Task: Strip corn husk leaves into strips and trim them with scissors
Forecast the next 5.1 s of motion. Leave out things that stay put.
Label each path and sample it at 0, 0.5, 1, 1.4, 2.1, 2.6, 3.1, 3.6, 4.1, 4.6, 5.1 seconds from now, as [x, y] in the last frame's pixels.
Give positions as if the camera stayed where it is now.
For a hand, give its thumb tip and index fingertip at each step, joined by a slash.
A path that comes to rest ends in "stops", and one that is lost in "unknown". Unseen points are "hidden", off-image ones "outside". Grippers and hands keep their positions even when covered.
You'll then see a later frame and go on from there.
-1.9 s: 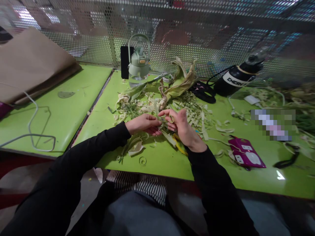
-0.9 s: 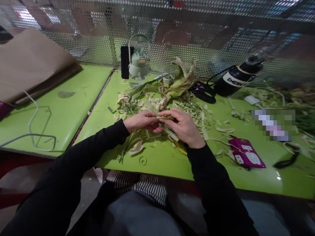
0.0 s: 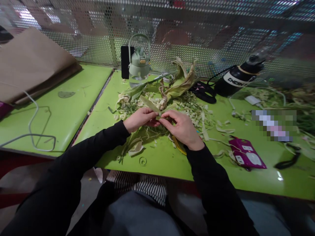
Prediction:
left hand: [158, 114]/[161, 117] [158, 116]/[162, 119] [156, 119]/[161, 120] [156, 121]/[160, 121] [159, 119]/[161, 121] [157, 117]/[157, 116] [158, 116]/[157, 116] [159, 115]/[158, 114] [159, 117]/[158, 116] [158, 116]/[158, 115] [158, 115]/[158, 113]

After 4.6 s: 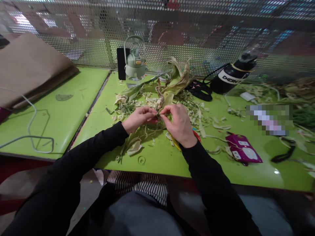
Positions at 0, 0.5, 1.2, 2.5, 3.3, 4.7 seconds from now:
bunch of pale green corn husk strips: [158, 115] [157, 113] [159, 114] [158, 112] [157, 107] [161, 110]
left hand: [156, 115]/[156, 114] [155, 114]/[155, 112] [155, 114]/[154, 111] [161, 116]/[160, 107] [157, 104]/[150, 106] [162, 103]/[164, 118]
right hand: [162, 115]/[162, 114] [161, 113]/[160, 114] [154, 117]/[155, 111] [159, 115]/[160, 105] [158, 117]/[161, 114] [177, 104]/[154, 112]

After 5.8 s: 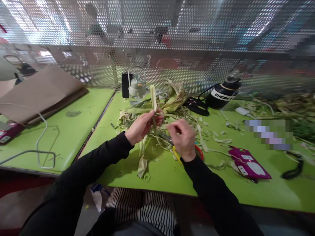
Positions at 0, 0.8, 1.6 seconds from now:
left hand: [154, 111]/[161, 113] [158, 117]/[163, 116] [161, 123]/[160, 124]
right hand: [165, 123]/[168, 128] [150, 137]/[159, 147] [164, 125]/[166, 136]

